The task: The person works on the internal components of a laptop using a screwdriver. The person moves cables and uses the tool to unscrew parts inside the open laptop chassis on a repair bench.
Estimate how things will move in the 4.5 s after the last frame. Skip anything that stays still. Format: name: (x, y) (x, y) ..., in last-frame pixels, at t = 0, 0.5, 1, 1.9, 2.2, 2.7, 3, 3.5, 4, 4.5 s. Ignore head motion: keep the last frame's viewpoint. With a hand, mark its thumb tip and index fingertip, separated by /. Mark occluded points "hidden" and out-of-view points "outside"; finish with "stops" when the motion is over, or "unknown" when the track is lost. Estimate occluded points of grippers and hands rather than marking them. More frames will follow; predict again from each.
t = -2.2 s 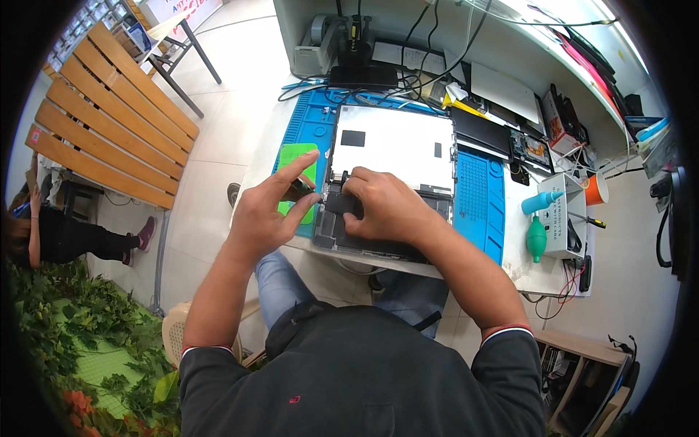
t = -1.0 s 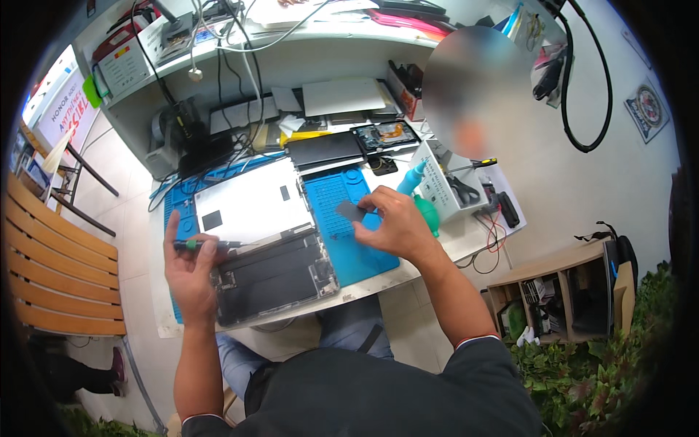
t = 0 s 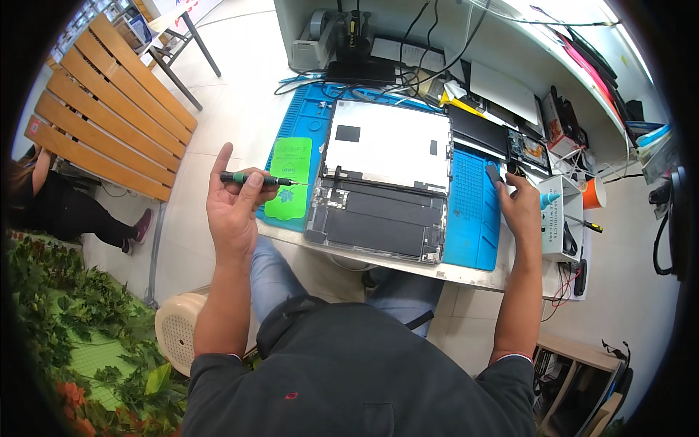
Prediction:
green and black precision screwdriver: (260, 179) (264, 161) (301, 159) (321, 161) stops
left hand: (257, 175)/(233, 147) (256, 161)/(244, 149) (302, 163)/(289, 165) (302, 168)/(291, 166) (289, 174)/(283, 171) (316, 191)/(327, 172) (330, 199)/(362, 174) (331, 197)/(375, 177) (341, 203)/(380, 194) (338, 199)/(370, 193)
right hand: (501, 185)/(508, 177) (477, 222)/(479, 210) (468, 270)/(474, 278) outside (442, 336)/(440, 330) (464, 256)/(464, 254) (461, 256)/(461, 253) stops

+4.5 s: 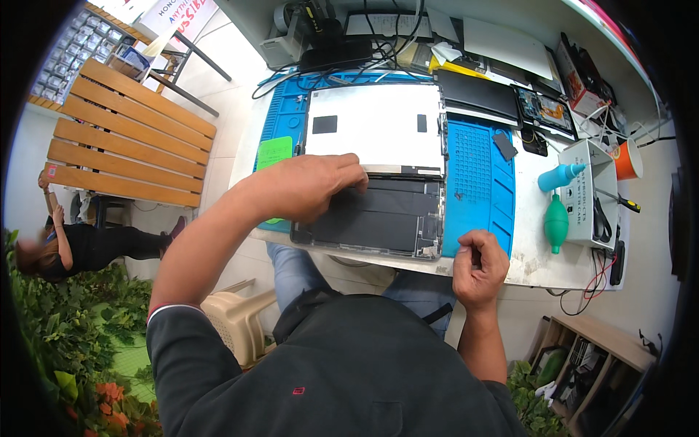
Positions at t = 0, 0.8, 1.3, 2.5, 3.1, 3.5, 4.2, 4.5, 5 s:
black flex ribbon cable: hidden (321, 175) (312, 175) (314, 147) stops
left hand: (324, 196)/(356, 186) (320, 198)/(319, 167) (319, 200)/(315, 165) (279, 190)/(264, 160) (318, 203)/(313, 166) (318, 201)/(311, 164) (315, 202)/(319, 163) (315, 202)/(321, 162) (297, 184)/(285, 144)

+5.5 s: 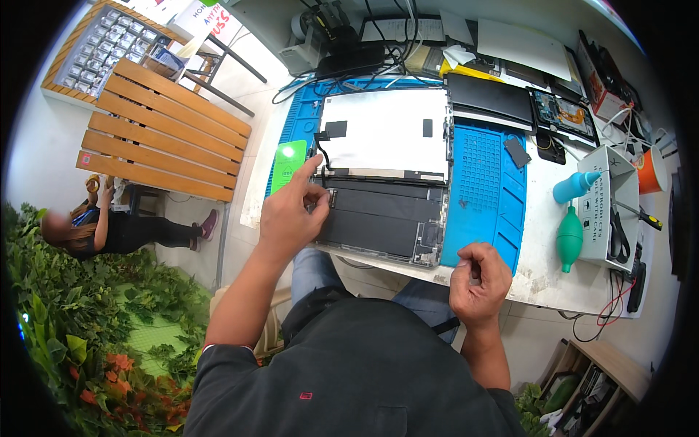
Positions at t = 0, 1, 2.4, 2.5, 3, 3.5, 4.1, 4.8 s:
green and black precision screwdriver: (308, 164) (308, 164) (308, 164) (308, 164) (307, 165) (305, 170) (281, 173) (266, 191)
left hand: (325, 197)/(319, 158) (323, 194)/(323, 148) (307, 179)/(306, 164) (310, 178)/(309, 161) (314, 189)/(307, 165) (299, 192)/(299, 168) (272, 182)/(282, 170) (252, 184)/(260, 177)
right hand: (466, 262)/(464, 255) (460, 264)/(460, 257) (341, 212)/(340, 191) (338, 202)/(342, 178) (352, 158)/(346, 143) (343, 147)/(346, 135) (335, 147)/(336, 131) (325, 131)/(323, 120)

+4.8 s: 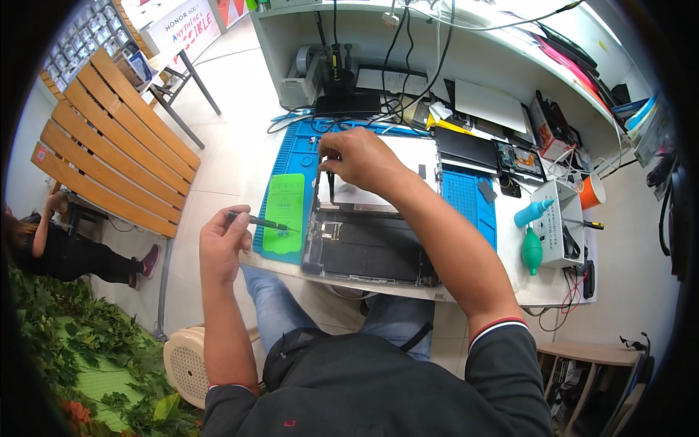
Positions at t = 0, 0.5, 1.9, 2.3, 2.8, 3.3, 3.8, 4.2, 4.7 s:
green and black precision screwdriver: (260, 222) (245, 235) (284, 215) (292, 219) (304, 222) (313, 221) (312, 213) (310, 211) (314, 218)
left hand: (242, 214)/(247, 208) (227, 224)/(236, 218) (302, 222)/(249, 187) (309, 228)/(265, 190) (318, 234)/(294, 198) (322, 231)/(319, 198) (318, 225)/(336, 189) (318, 225)/(338, 185) (322, 233)/(335, 187)
right hand: (326, 168)/(324, 156) (364, 190)/(353, 182) (367, 226)/(350, 220) (366, 239)/(358, 238) (366, 240)/(356, 241) (367, 241)/(357, 240) (364, 239)/(352, 237) (364, 230)/(348, 226) (371, 236)/(358, 230)

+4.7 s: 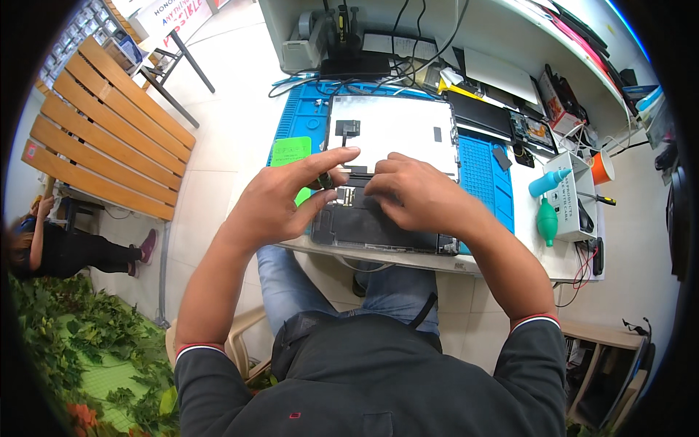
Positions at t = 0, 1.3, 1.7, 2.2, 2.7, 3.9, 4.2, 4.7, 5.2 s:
green and black precision screwdriver: (325, 180) (262, 176) (257, 175) (259, 177) (265, 181) (320, 179) (321, 178) stops
left hand: (334, 198)/(350, 146) (276, 172)/(241, 138) (271, 170)/(237, 139) (273, 173)/(237, 140) (272, 177)/(279, 156) (322, 200)/(325, 190) (322, 199)/(324, 189) (325, 203)/(321, 193) (326, 204)/(320, 194)
right hand: (385, 201)/(371, 195) (496, 189)/(501, 188) (502, 181)/(503, 178) (497, 174)/(492, 170) (477, 207)/(477, 201) (448, 237)/(452, 230) stops

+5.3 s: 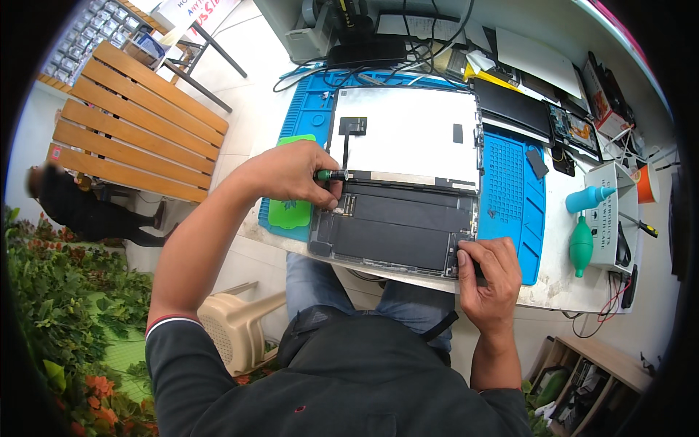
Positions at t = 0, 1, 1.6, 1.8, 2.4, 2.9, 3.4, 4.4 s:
green and black precision screwdriver: (324, 175) (303, 180) (321, 176) (326, 174) (295, 169) (319, 172) (343, 201) (357, 176)
left hand: (332, 208)/(327, 197) (320, 196)/(315, 193) (326, 197)/(313, 192) (326, 197)/(312, 191) (311, 177)/(296, 181) (333, 180)/(322, 189) (343, 213)/(336, 200) (367, 188)/(351, 179)

